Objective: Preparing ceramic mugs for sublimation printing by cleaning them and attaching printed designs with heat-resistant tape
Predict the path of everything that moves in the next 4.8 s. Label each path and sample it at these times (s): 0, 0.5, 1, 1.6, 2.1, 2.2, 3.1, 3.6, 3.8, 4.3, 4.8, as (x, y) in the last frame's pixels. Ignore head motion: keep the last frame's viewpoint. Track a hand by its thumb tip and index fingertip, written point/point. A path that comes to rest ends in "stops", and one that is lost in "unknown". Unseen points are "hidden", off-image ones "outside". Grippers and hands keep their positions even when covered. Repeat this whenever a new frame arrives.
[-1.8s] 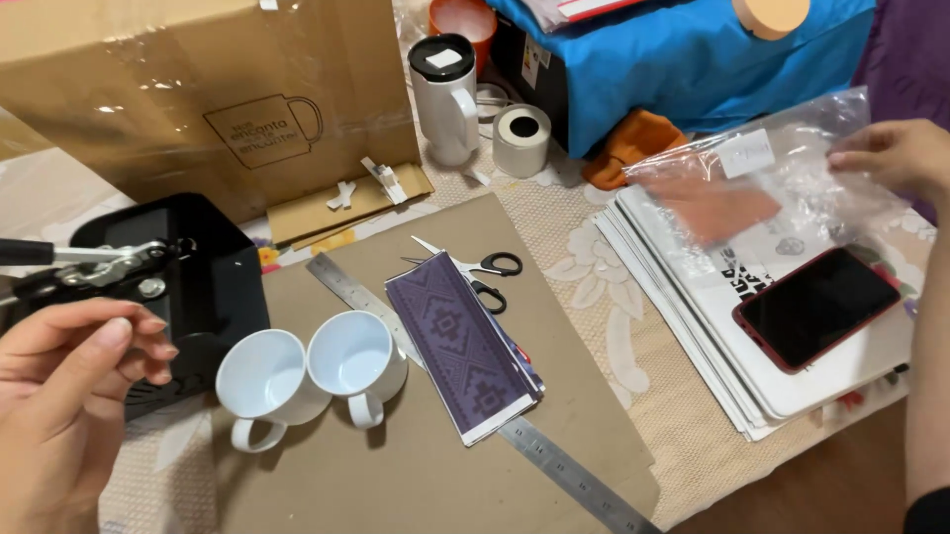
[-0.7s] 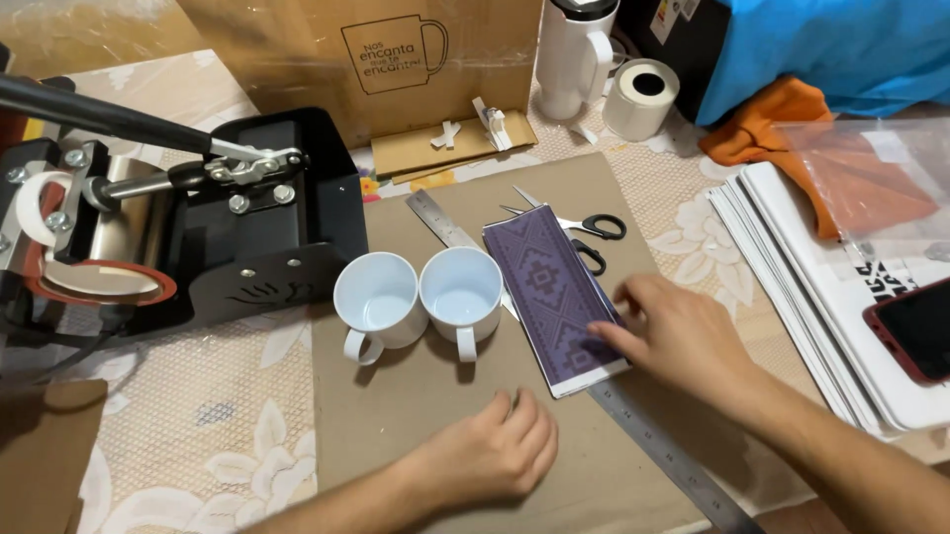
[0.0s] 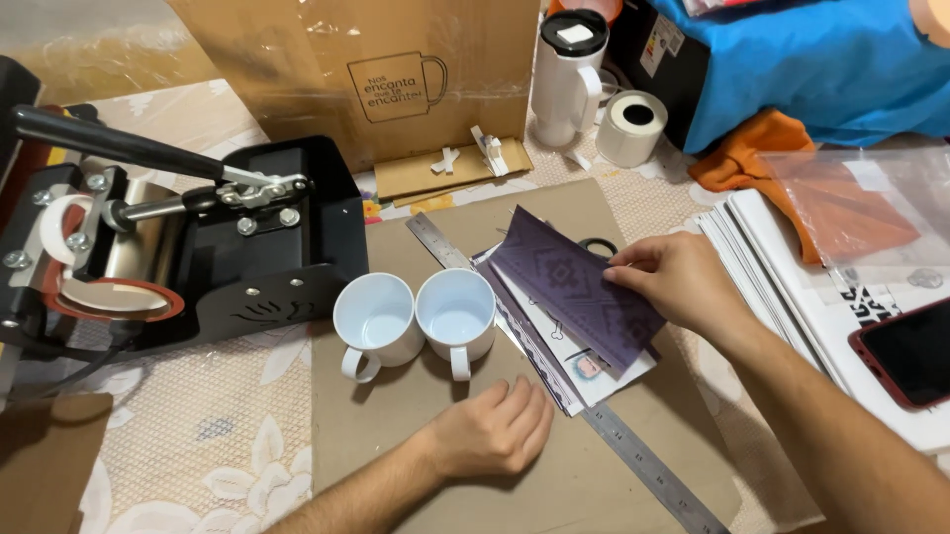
purple patterned transfer sheet: (579, 292) (595, 256) (559, 306) (477, 449) (473, 435) (473, 428) (448, 414) (456, 449) stops
small white tape piece: outside outside outside outside outside outside outside (433, 394) (464, 418) (491, 419) (502, 441)
left hand: (544, 421)/(544, 399) (556, 418)/(555, 382) (447, 355)/(495, 360) (400, 429)/(402, 439) (412, 420)/(414, 433) (411, 421)/(404, 438) (372, 401)/(354, 389) (400, 428)/(389, 394) (426, 429)/(421, 402) (475, 390)/(479, 390) (488, 416)/(496, 411)
right hand: (605, 276)/(609, 272) (629, 241)/(624, 241) (623, 277)/(612, 270) (513, 276)/(510, 282) (501, 52)/(500, 50) (486, 6)/(485, 4) outside (497, 389)/(504, 367) (510, 408)/(532, 390) (524, 399)/(519, 403) (524, 426)/(556, 404)

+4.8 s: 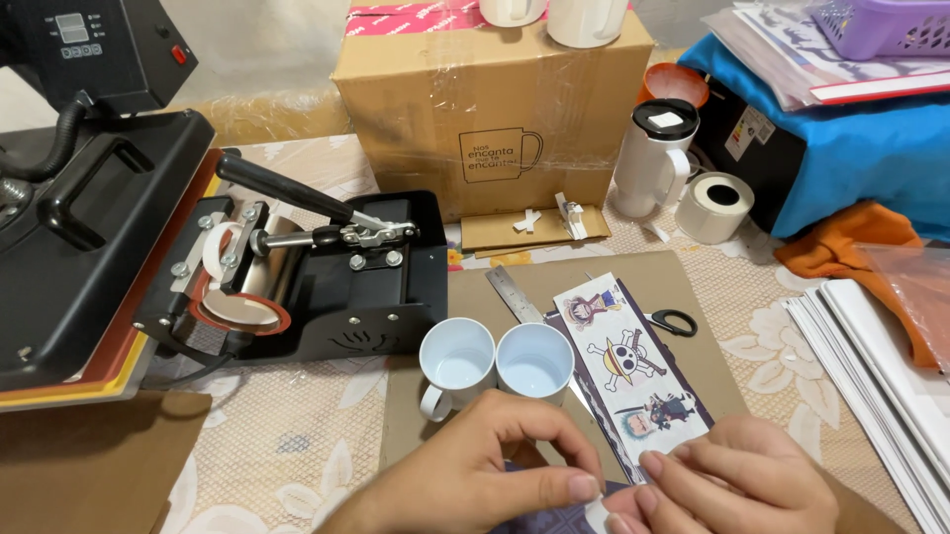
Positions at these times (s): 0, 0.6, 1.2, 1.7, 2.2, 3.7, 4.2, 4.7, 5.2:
black-handled scissors: (668, 322) (668, 322) (672, 325) (683, 314) (612, 460) (582, 458) (582, 456) (580, 451) (578, 449)
small white tape piece: (597, 513) (556, 429) (572, 402) (552, 368) (550, 357) (564, 367) (567, 365) (561, 357) (557, 356)
left hand: (591, 485)/(596, 480) (557, 424)/(553, 425) (565, 406)/(535, 403) (534, 365)/(521, 361) (533, 366)/(526, 358) (521, 354)/(529, 364) stops
right hand: (610, 502)/(647, 484) (676, 346)/(694, 318) (669, 353)/(655, 315) (700, 340)/(701, 322) outside/(605, 498) (545, 532)/(591, 497) stops

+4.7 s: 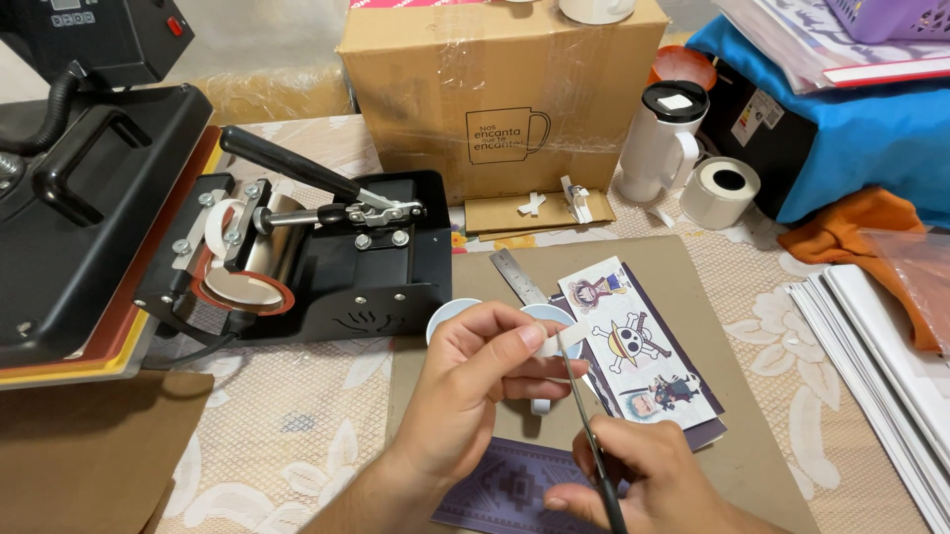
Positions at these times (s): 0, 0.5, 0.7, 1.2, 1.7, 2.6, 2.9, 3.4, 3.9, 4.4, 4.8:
purple patterned transfer sheet: (512, 487) (512, 487) (512, 487) (512, 487) (512, 487) (512, 487) (512, 487) (512, 487) (512, 487) (512, 487) (533, 487)
black-handled scissors: (588, 430) (587, 428) (592, 425) (589, 437) (596, 417) (727, 348) stops
small white tape piece: (572, 337) (568, 335) (574, 329) (504, 253) (528, 278) (506, 403) (511, 402) (518, 450) (501, 425) (500, 428) (408, 401)
small white tape piece: hidden (544, 344) (552, 347) (515, 267) (540, 296) (503, 466) (505, 468) (513, 464) (555, 491) (544, 497) (578, 374)
left hand: (536, 331)/(545, 339) (535, 327)/(541, 337) (540, 339)/(540, 334) (545, 340)/(500, 261) (557, 341)/(524, 283) (490, 477)/(498, 406) (490, 475)/(506, 405) outside/(508, 453) (474, 530)/(491, 422) outside/(488, 424) (475, 502)/(405, 401)
right hand: (548, 504)/(600, 480) (549, 504)/(598, 480) (554, 506)/(604, 485) (553, 503)/(614, 481) (578, 440)/(604, 422) (737, 370)/(756, 325) (747, 355)/(776, 307) (770, 353)/(800, 319) (583, 526)/(574, 489) (563, 507)/(561, 493) (573, 445)/(585, 392)

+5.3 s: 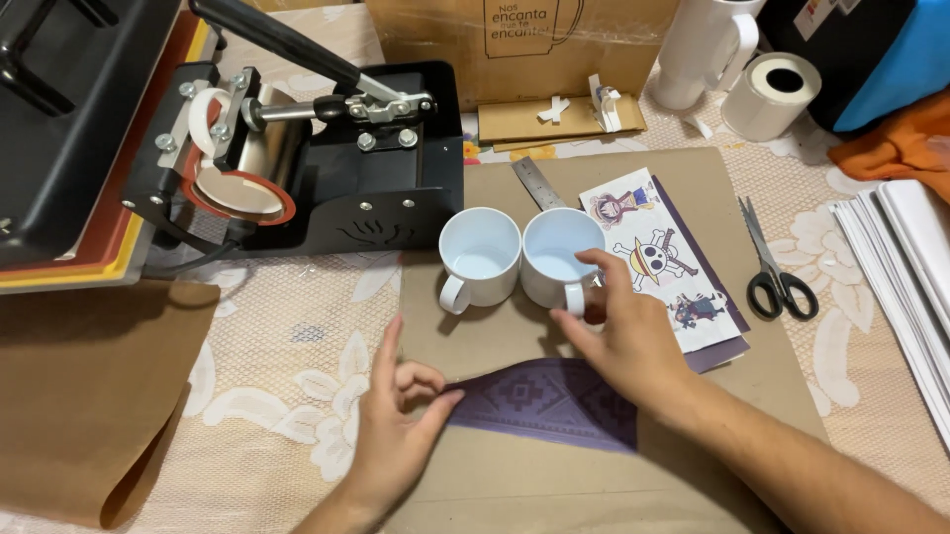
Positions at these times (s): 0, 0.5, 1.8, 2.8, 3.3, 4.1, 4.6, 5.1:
purple patterned transfer sheet: (542, 403) (515, 357) (526, 391) (502, 387) (486, 374) (473, 380) (483, 342) (504, 338)
white ceramic mug: (563, 258) (745, 345) (560, 370) (542, 386) (525, 376) (517, 383) (520, 349) (550, 376)
small white tape piece: (401, 311) (360, 292) (514, 285) (527, 289) (533, 291) (530, 294) (434, 272) (422, 388)
small white tape piece: hidden hidden (618, 315) (534, 292) (612, 262) (543, 246) (564, 251) (664, 295)
left hand: (457, 395)/(390, 315) (419, 371)/(349, 297) (528, 390)/(506, 288) (487, 367)/(538, 306) (467, 348)/(525, 305) (455, 354)/(522, 304) (454, 329)/(432, 279) (518, 459)/(392, 386)
right hand: (554, 318)/(582, 256) (820, 424)/(772, 413) (629, 391)/(619, 319) (595, 387)/(550, 294) (611, 431)/(612, 272) (585, 385)/(561, 251) (575, 370)/(579, 257) (631, 403)/(679, 295)

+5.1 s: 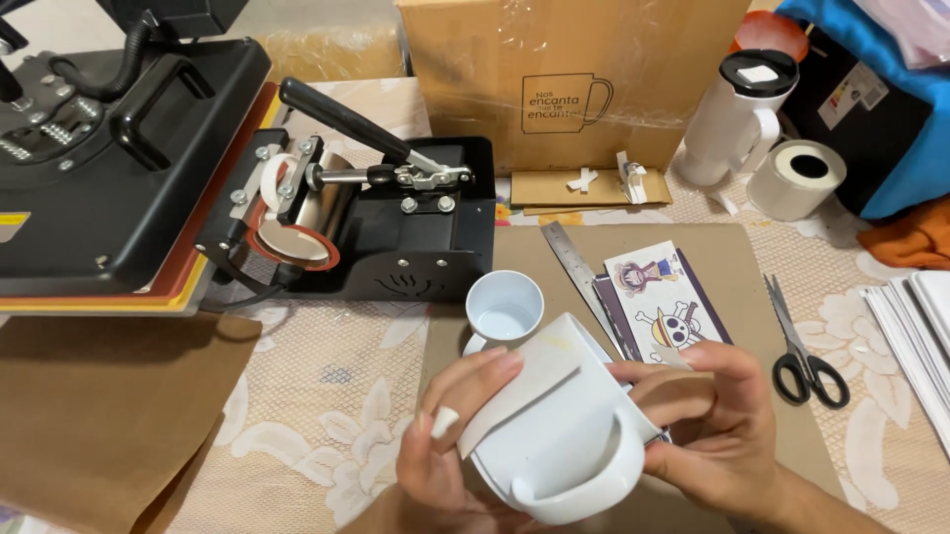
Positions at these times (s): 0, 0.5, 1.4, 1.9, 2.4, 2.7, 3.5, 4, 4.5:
purple patterned transfer sheet: (520, 386) (584, 325) (580, 405) (580, 403) (581, 399) (563, 383) (560, 341) (561, 339) (570, 327)
white ceramic mug: (557, 423) (591, 373) (577, 435) (578, 431) (579, 426) (565, 401) (563, 346) (565, 343) (573, 332)
small white tape piece: (444, 423) (496, 350) (545, 406) (544, 395) (545, 403) (546, 474) (649, 531) (649, 516) (642, 497)
small white tape piece: (672, 357) (686, 297) hidden hidden hidden (670, 373) (605, 374) (603, 368) (599, 361)
left hand: (524, 498)/(419, 418) (577, 476)/(533, 336) (550, 478)/(540, 396) (546, 470)/(534, 389) (551, 467)/(537, 398) (551, 461)/(534, 458) (615, 469)/outside (597, 428)/(639, 523) (604, 457)/(632, 493)
right hand: (638, 460)/(686, 359) (650, 459)/(701, 319) (629, 412)/(639, 379) (626, 409)/(645, 378) (627, 407)/(641, 367) (687, 411)/(686, 378) (619, 379)/(621, 394) (613, 368)/(606, 380) (612, 358)/(649, 361)

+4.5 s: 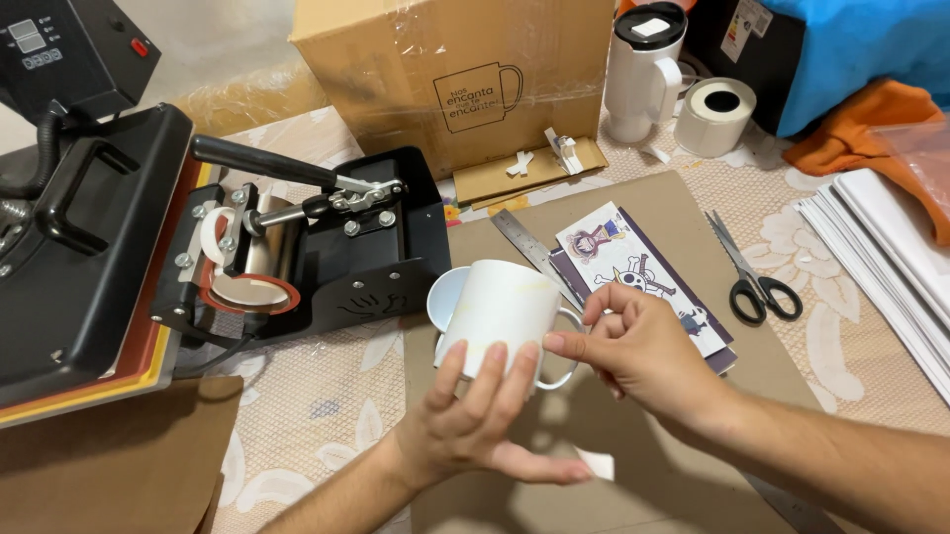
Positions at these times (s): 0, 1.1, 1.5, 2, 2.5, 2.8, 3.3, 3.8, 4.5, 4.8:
purple patterned transfer sheet: (500, 319) (529, 374) (537, 340) (449, 368) (559, 458) (527, 480) (497, 413) (478, 432) (479, 431) (490, 417)
white ceramic mug: (505, 323) (521, 342) (505, 316) (473, 346) (523, 438) (532, 425) (480, 367) (451, 381) (456, 380) (466, 373)
small white tape piece: (597, 464) (377, 246) (321, 294) (360, 257) (495, 299) (499, 288) (571, 426) (545, 416) (544, 411) (551, 392)
left hand: (562, 434)/(579, 463) (505, 411)/(374, 254) (500, 407)/(324, 305) (461, 402)/(366, 271) (474, 499)/(480, 296) (500, 501)/(496, 286) (493, 433)/(359, 262) (485, 454)/(290, 297) (488, 459)/(300, 296) (478, 447)/(311, 278)
right hand: (554, 337)/(590, 331) (559, 381)/(545, 368) (570, 334)/(529, 313) (562, 468)/(488, 379) (536, 300)/(521, 267) (501, 284)/(503, 283) (565, 416)/(582, 396) (528, 433)/(551, 420) (544, 410)/(632, 351) (567, 361)/(620, 353)

